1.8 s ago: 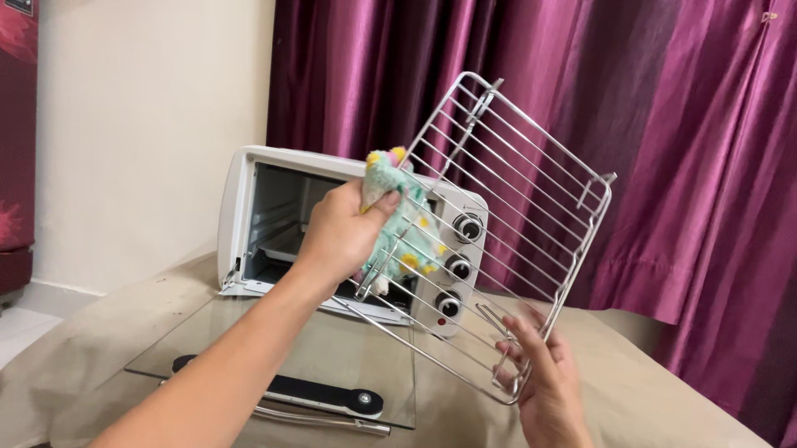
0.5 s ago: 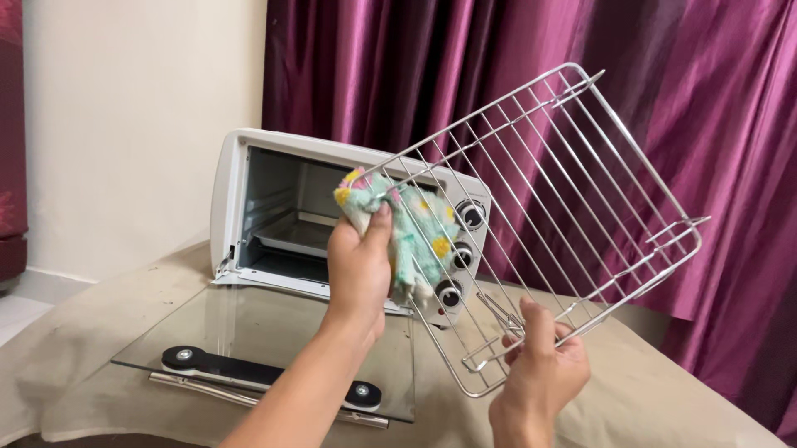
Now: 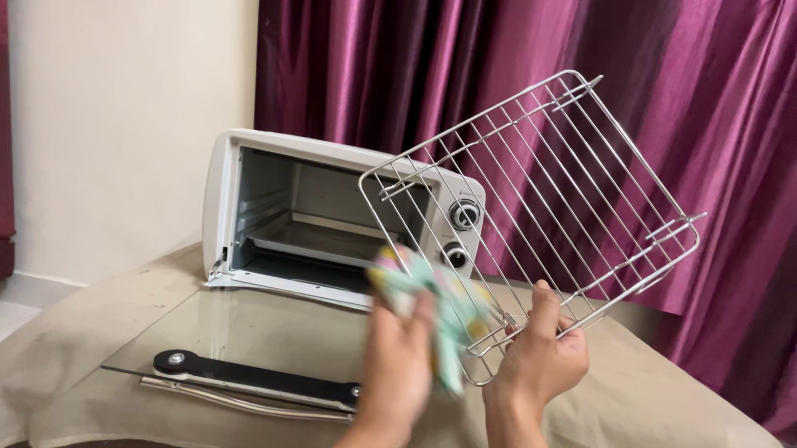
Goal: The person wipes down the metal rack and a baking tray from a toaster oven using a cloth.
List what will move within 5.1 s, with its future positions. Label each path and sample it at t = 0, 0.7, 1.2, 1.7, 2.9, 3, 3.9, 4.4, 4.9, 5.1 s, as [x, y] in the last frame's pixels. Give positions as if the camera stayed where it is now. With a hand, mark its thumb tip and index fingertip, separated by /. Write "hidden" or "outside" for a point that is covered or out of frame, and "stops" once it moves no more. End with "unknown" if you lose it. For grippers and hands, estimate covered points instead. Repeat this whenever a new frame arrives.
metal wire oven rack: [528, 224] [511, 228] [506, 232] [509, 234] [462, 219] [454, 264] [499, 274] [501, 246] [505, 257] [489, 240]
mint green floral cloth: [430, 305] [467, 249] [458, 256] [434, 230] [351, 235] [353, 229] [427, 285] [491, 377] [419, 227] [516, 361]
left hand: [424, 288]/[424, 270] [488, 306]/[503, 246] [482, 313]/[507, 264] [465, 275]/[477, 227] [339, 213]/[350, 207] [344, 212]/[355, 211] [409, 304]/[449, 289] [490, 413]/[521, 392] [398, 240]/[433, 206] [490, 374]/[552, 355]
right hand: [547, 285]/[541, 315] [527, 295]/[524, 314] [532, 288]/[527, 309] [526, 290]/[526, 314] [608, 318]/[522, 311] [630, 318]/[540, 303] [589, 318]/[556, 314] [587, 310]/[552, 305] [599, 319]/[562, 316] [588, 298]/[548, 295]

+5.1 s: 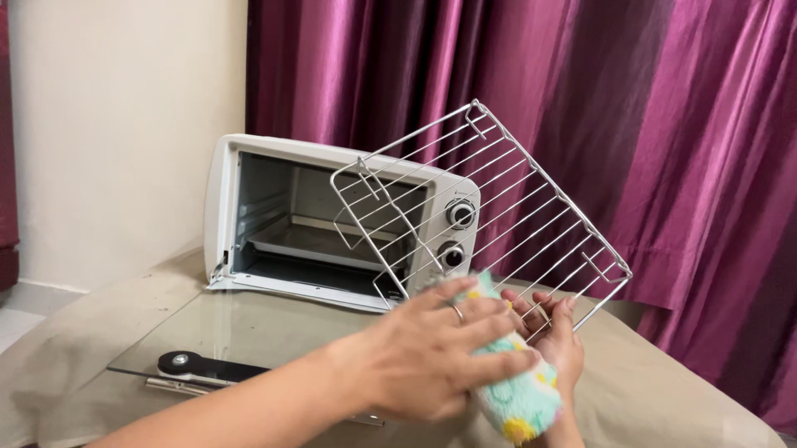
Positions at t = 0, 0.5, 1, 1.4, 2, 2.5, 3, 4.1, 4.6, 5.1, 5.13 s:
metal wire oven rack: [479, 241] [498, 262] [470, 253] [503, 272] [499, 267] [496, 258] [507, 240] [482, 174] [519, 222] [514, 234] [514, 232]
mint green floral cloth: [504, 361] [412, 242] [474, 348] [385, 212] [376, 214] [341, 215] [413, 263] [369, 245] [360, 225] [396, 240] [398, 244]
left hand: [479, 374]/[539, 354] [410, 248]/[424, 240] [510, 383]/[514, 372] [392, 227]/[397, 217] [390, 181]/[369, 168] [292, 174]/[327, 172] [391, 234]/[391, 215] [353, 215]/[368, 217] [323, 177]/[357, 193] [387, 209]/[391, 208] [393, 220]/[395, 219]
right hand: [577, 297]/[538, 294] [593, 310]/[555, 312] [574, 301]/[538, 305] [608, 317]/[568, 319] [594, 320]/[556, 322] [587, 319]/[550, 317] [586, 318]/[548, 312] [658, 334]/[609, 289] [536, 303]/[544, 303] [506, 304]/[523, 322] [505, 303]/[524, 322]

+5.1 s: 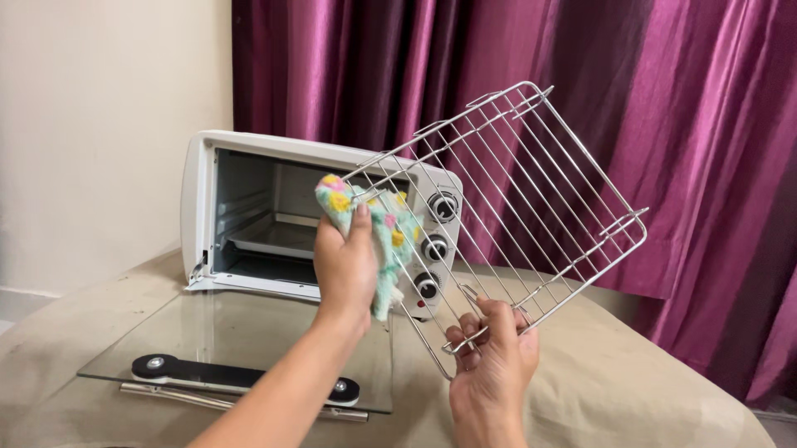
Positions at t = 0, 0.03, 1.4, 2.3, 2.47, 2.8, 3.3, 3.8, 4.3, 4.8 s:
metal wire oven rack: [491, 227] [491, 225] [487, 218] [430, 249] [434, 240] [430, 236] [452, 209] [446, 225] [434, 214] [462, 240]
mint green floral cloth: [374, 236] [376, 240] [409, 299] [288, 209] [265, 205] [319, 222] [418, 328] [481, 344] [449, 325] [341, 231]
left hand: [363, 205]/[368, 204] [370, 216]/[373, 215] [410, 278]/[405, 263] [270, 186]/[289, 195] [237, 187]/[255, 183] [301, 206]/[312, 204] [423, 326]/[412, 295] [472, 365]/[501, 342] [465, 354]/[493, 337] [361, 247]/[364, 243]
right hand: [484, 297]/[502, 314] [484, 296]/[503, 314] [482, 298]/[487, 297] [498, 324]/[510, 318] [494, 322]/[509, 319] [468, 316]/[488, 316] [479, 297]/[504, 307] [534, 327]/[497, 319] [534, 313]/[500, 319] [563, 324]/[520, 331]

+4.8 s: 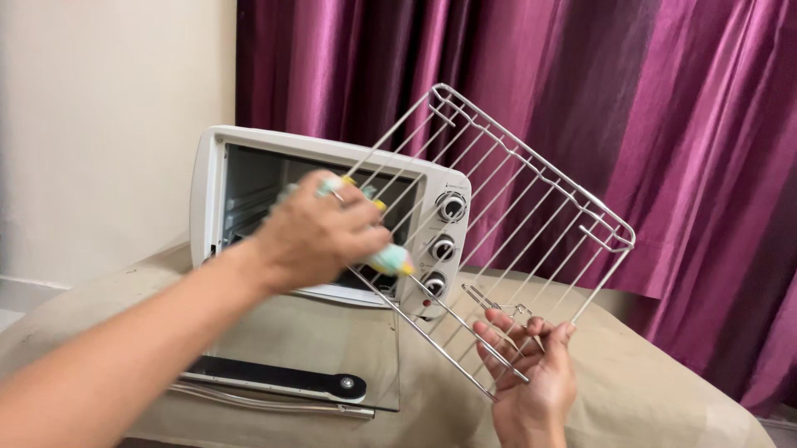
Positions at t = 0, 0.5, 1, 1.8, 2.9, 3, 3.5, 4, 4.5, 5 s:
metal wire oven rack: [473, 239] [458, 239] [434, 200] [473, 244] [468, 222] [470, 219] [468, 178] [442, 252] [457, 263] [494, 240]
mint green floral cloth: [355, 227] [391, 267] [444, 323] [339, 198] [379, 258] [396, 289] [413, 313] [333, 244] [335, 249] [424, 335]
left hand: [374, 243]/[377, 238] [410, 284]/[418, 280] [495, 363]/[483, 359] [339, 216]/[343, 190] [367, 241]/[371, 239] [390, 274]/[387, 270] [409, 300]/[399, 272] [329, 221]/[335, 223] [315, 236]/[321, 224] [426, 325]/[429, 303]
right hand: [574, 325]/[530, 332] [563, 331]/[523, 338] [534, 315]/[508, 324] [569, 331]/[530, 347] [539, 335]/[499, 340] [540, 333]/[500, 338] [551, 303]/[502, 295] [536, 305]/[508, 302] [501, 311]/[489, 318] [524, 294]/[512, 303]

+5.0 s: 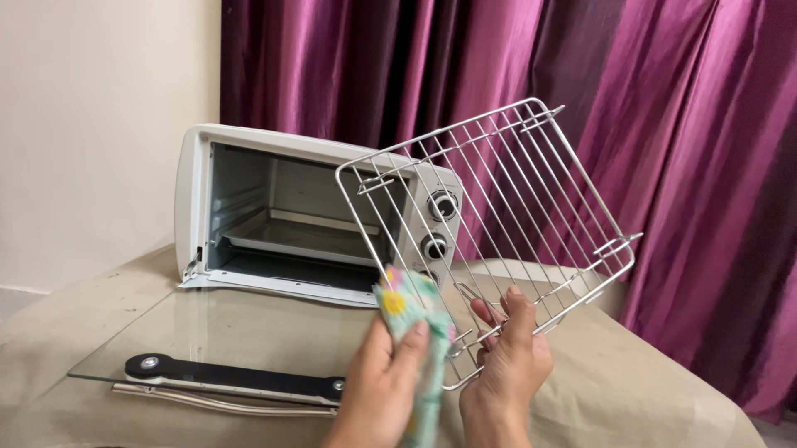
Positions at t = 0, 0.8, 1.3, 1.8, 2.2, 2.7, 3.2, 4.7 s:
metal wire oven rack: [487, 236] [481, 237] [479, 238] [485, 235] [464, 248] [470, 242] [489, 238] [476, 198]
mint green floral cloth: [417, 333] [433, 277] [413, 246] [400, 223] [428, 281] [429, 283] [378, 246] [382, 275]
left hand: [419, 324]/[422, 301] [449, 330]/[488, 293] [423, 300]/[457, 258] [417, 265]/[441, 220] [426, 318]/[469, 302] [431, 332]/[464, 313] [380, 256]/[356, 228] [365, 260]/[375, 249]
right hand: [517, 290]/[506, 300] [504, 304]/[494, 303] [504, 303]/[492, 302] [500, 302]/[492, 304] [491, 307]/[482, 312] [493, 301]/[488, 313] [502, 306]/[492, 302] [569, 289]/[494, 277]

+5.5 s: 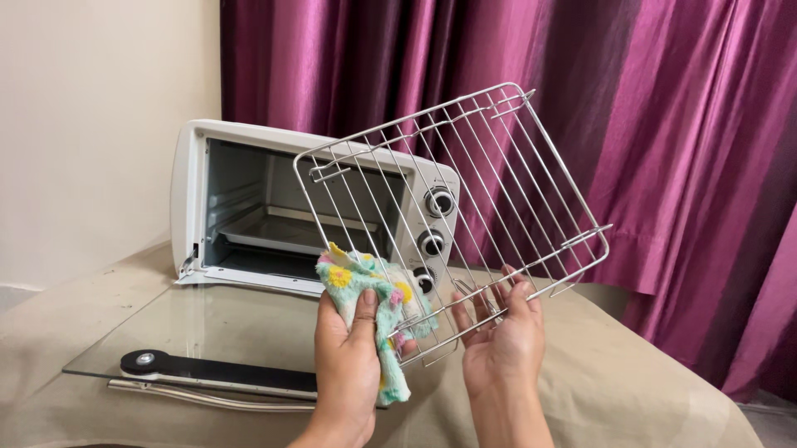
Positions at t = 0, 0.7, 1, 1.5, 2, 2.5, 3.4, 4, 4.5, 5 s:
metal wire oven rack: [451, 221] [432, 247] [430, 241] [414, 249] [420, 244] [455, 246] [446, 212] [439, 227] [451, 219] [455, 218]
mint green floral cloth: [374, 309] [436, 287] [388, 219] [394, 266] [399, 272] [434, 289] [424, 259] [420, 267] [441, 277] [445, 279]
left hand: [364, 290]/[370, 273] [441, 325]/[477, 272] [387, 254]/[414, 187] [405, 308]/[427, 259] [411, 305]/[422, 258] [448, 317]/[459, 270] [437, 297]/[454, 251] [431, 301]/[448, 272] [433, 317]/[463, 300] [436, 320]/[471, 303]
right hand: [527, 285]/[508, 272] [550, 281]/[520, 277] [549, 283]/[518, 278] [534, 286]/[503, 281] [529, 272]/[501, 275] [557, 267]/[530, 277] [538, 248]/[516, 272] [517, 263]/[500, 272] [522, 265]/[522, 244] [534, 185]/[571, 158]

